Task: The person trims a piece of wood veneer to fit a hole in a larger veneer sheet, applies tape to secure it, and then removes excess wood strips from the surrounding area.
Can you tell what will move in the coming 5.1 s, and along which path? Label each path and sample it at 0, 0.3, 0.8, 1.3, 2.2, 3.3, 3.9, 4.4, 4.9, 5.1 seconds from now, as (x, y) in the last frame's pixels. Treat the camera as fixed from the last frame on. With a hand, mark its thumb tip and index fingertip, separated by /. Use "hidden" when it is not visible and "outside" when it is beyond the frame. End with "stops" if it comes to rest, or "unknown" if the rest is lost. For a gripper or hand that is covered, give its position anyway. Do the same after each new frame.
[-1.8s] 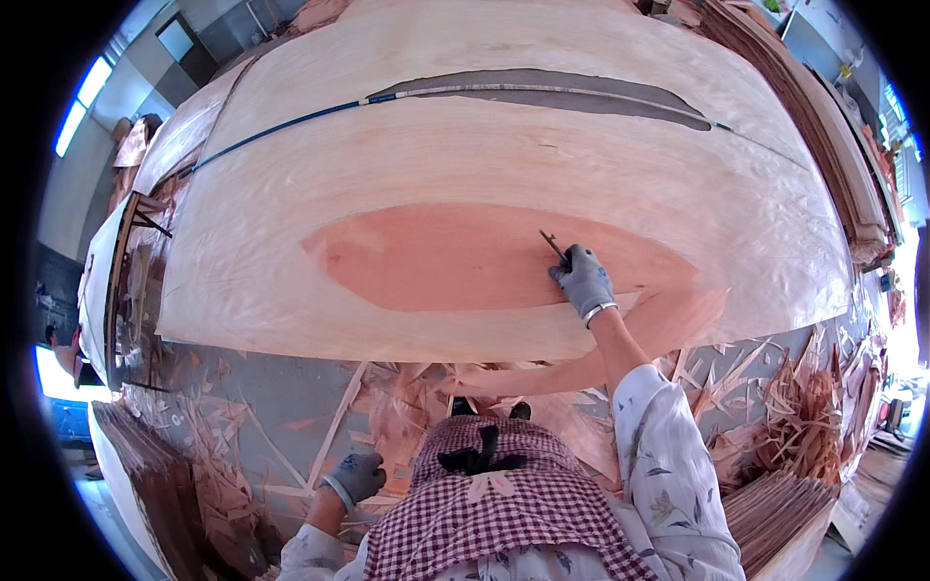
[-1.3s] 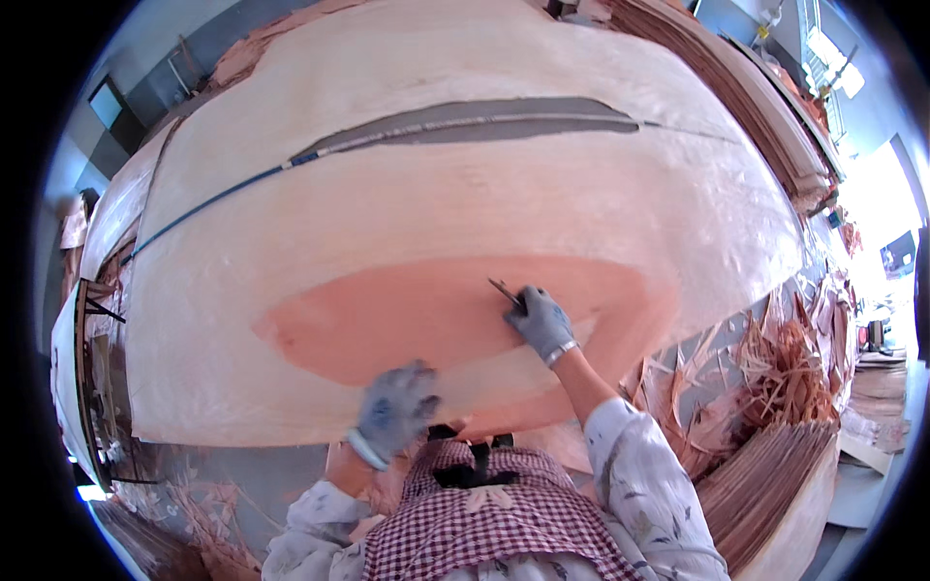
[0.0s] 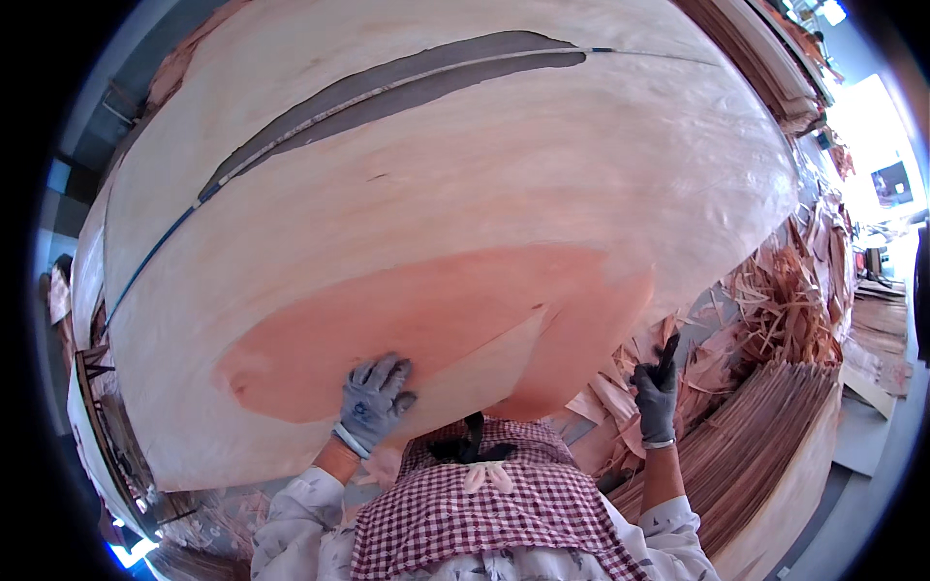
black utility knife: (668, 352) (601, 374) (734, 361) (507, 371) (684, 375) (644, 119) (612, 84) (373, 186) (475, 158) (439, 146)
long reddish veneer strip: (545, 385) (550, 380) (623, 378) (391, 252) (494, 264) (464, 129) (420, 132) (371, 139) stops
left hand: (410, 400)/(406, 368) (411, 399)/(406, 366) (415, 399)/(408, 367) (463, 420)/(476, 417) (463, 302)/(474, 264) (337, 176)/(325, 180) (354, 191)/(331, 174) (349, 196)/(346, 179) (377, 188)/(345, 179) (376, 191)/(345, 183)
right hand: (631, 372)/(647, 351) (583, 388)/(589, 386) (696, 379)/(713, 360) (491, 437)/(485, 355) (667, 399)/(671, 372) (641, 145)/(641, 143) (614, 102)/(615, 87) (395, 188)/(405, 181) (496, 154)/(498, 149) (460, 147)/(466, 145)

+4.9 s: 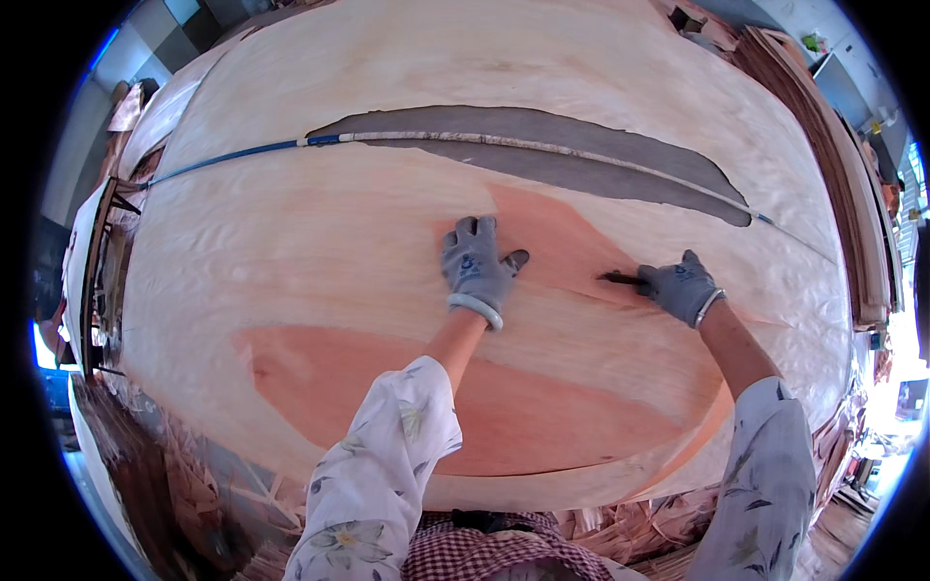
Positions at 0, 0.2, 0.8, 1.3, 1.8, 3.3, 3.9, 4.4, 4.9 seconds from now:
black utility knife: (623, 279) (601, 252) (598, 276) (649, 303) (545, 415) (696, 488) outside outside (637, 572)
long reddish veneer strip: (596, 261) (596, 261) (596, 261) (596, 261) (546, 325) (606, 564) (591, 550) hidden hidden
left hand: (519, 256)/(491, 227) (515, 258)/(488, 230) (520, 258)/(492, 228) (519, 254)/(489, 219) (516, 256)/(488, 208) (556, 542)/(564, 534) (496, 550)/(518, 541) (489, 567)/(505, 555) (537, 573)/(543, 562)
right hand: (646, 289)/(647, 282) (623, 268)/(627, 266) (624, 293)/(625, 290) (677, 310)/(665, 267) (557, 438)/(554, 403) (680, 516)/(679, 501) outside outside outside

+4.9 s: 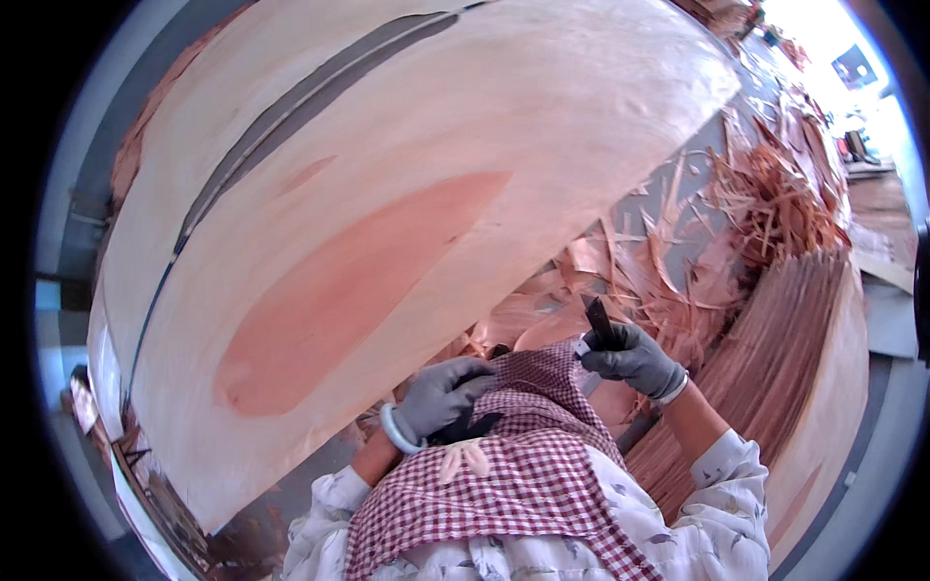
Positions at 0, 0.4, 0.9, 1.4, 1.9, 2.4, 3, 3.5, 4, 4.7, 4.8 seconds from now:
black utility knife: (599, 318) (477, 379) (311, 450) (226, 385) (232, 395) (221, 339) (235, 373) (311, 386) (312, 387) (317, 396) (323, 399)
white tape strip: (581, 347) (473, 347) (286, 449) (230, 401) (240, 406) (260, 387) (266, 435) (306, 403) (316, 409) (402, 421) (416, 422)
left hand: (487, 386)/(492, 375) (460, 398)/(458, 392) (274, 449)/(276, 449) (217, 398)/(216, 400) (237, 420)/(224, 399) (235, 417)/(223, 397) (246, 372)/(235, 350) (288, 425)/(273, 398) (309, 430)/(298, 405) stops
right hand: (589, 365)/(581, 353) (477, 404)/(473, 389) (314, 462)/(313, 450) (234, 406)/(239, 403) (240, 410)/(245, 407) (229, 359)/(230, 353) (240, 396)/(248, 393) (313, 409)/(317, 402) (314, 409)/(317, 401) (322, 416)/(331, 411) (324, 422)/(333, 419)

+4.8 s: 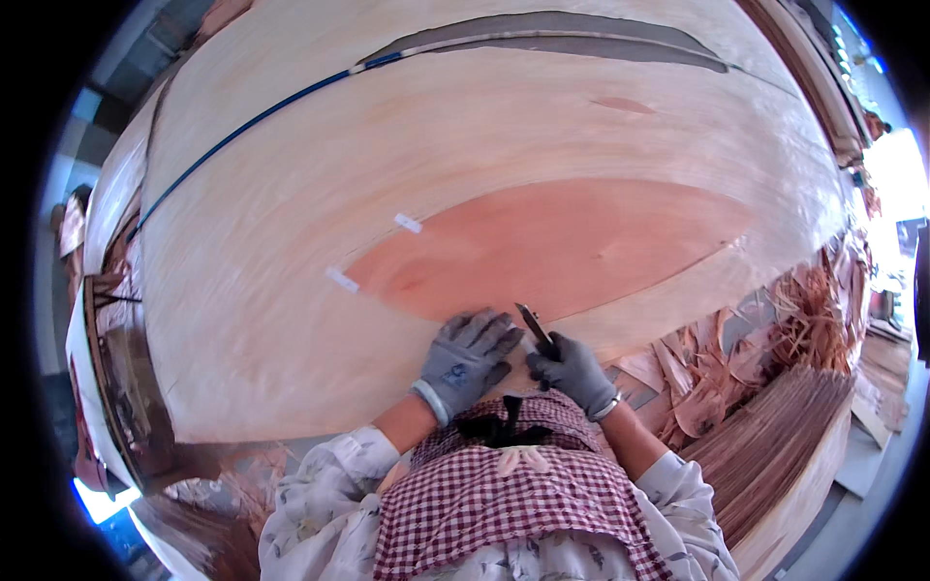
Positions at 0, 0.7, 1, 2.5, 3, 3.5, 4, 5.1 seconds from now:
black utility knife: (536, 331) (733, 373) (771, 278) (718, 251) (719, 186) (718, 200) (541, 158) (644, 104)
white tape strip: (628, 382) (682, 404) (764, 278) hidden (728, 264) (730, 276) (635, 265) (669, 225)
left hand: (502, 368)/(514, 334) (508, 370)/(517, 333) (643, 319)/(649, 291) (707, 278)/(716, 252) (699, 245)/(707, 216) (696, 221)/(705, 199) (524, 217)/(513, 184) (637, 135)/(638, 112)
right hand: (529, 359)/(536, 359) (716, 376)/(715, 378) (768, 290)/(766, 282) (720, 271)/(720, 270) (719, 207)/(713, 201) (715, 216)/(710, 222) (550, 181)/(549, 180) (642, 119)/(643, 123)

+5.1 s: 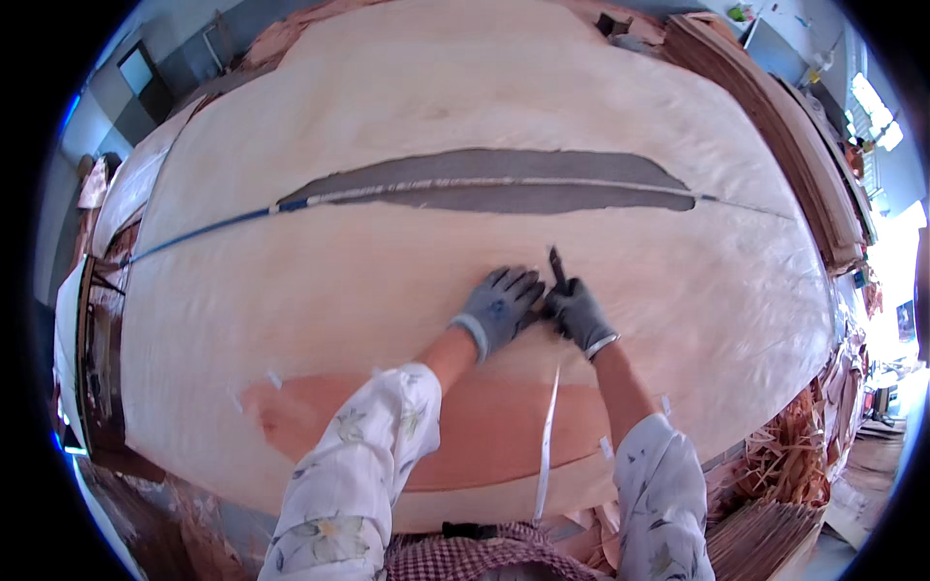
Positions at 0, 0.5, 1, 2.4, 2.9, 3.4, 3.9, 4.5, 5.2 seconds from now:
black utility knife: (558, 270) (538, 271) (508, 263) (624, 524) (682, 449) (746, 458) (671, 517) (650, 536) (666, 509)
large pale veneer sheet: (472, 276) (472, 276) (472, 276) (472, 276) (434, 272) (468, 279) (502, 325) (524, 376) (461, 371)
oval reddish veneer patch: (465, 431) (465, 431) (465, 431) (465, 431) (442, 418) (453, 435) (469, 480) (472, 510) hidden
white tape strip: (551, 414) (534, 409) (551, 382) (615, 531) (638, 482) (649, 510) (654, 523) (633, 550) hidden
left hand: (530, 314)/(539, 285) (514, 318)/(530, 288) (487, 312)/(494, 279) (335, 513)/(343, 509) (297, 483)/(295, 477) (237, 493)/(231, 478) (333, 557)/(323, 539) (365, 555)/(356, 548) (344, 355)/(341, 333)
right hand: (548, 291)/(553, 292) (524, 298)/(521, 296) (504, 285)/(515, 286) (625, 543)/(620, 535) (671, 466)/(668, 460) (717, 477)/(715, 472) (658, 532)/(657, 528) (647, 541)/(645, 537) (651, 524)/(662, 510)

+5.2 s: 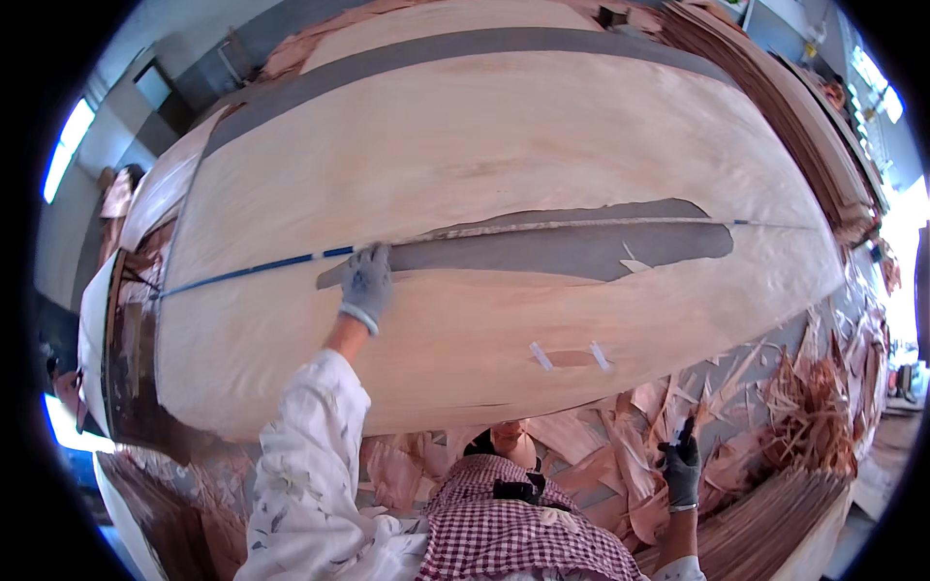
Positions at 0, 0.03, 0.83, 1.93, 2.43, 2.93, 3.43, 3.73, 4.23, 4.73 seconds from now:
black utility knife: (686, 433) (686, 436) (633, 443) (722, 449) (760, 405) (823, 344) (823, 299) (828, 306) (829, 333) (841, 216)
large pale veneer sheet: (487, 312) (494, 311) (479, 303) (526, 275) (526, 275) (526, 275) (721, 247) (717, 260) (733, 253) (773, 213)
pointed pale veneer scrap: hidden hidden hidden (597, 76) (479, 328) (616, 314) hidden hidden hidden hidden
left hand: (386, 268)/(385, 250) (392, 259)/(391, 239) (427, 277)/(420, 269) (527, 110)/(506, 104) (497, 422)/(470, 410) (698, 365)/(697, 379) (666, 349)/(675, 359) (686, 346)/(691, 355) (751, 338)/(749, 351) (782, 193)/(776, 184)
right hand: (672, 449)/(682, 434) (671, 452)/(683, 437) (625, 462)/(626, 454) (715, 465)/(716, 458) (760, 421)/(759, 419) (818, 350)/(816, 351) (818, 295)/(817, 296) (819, 300)/(819, 304) (824, 335)/(825, 336) (842, 225)/(840, 224)

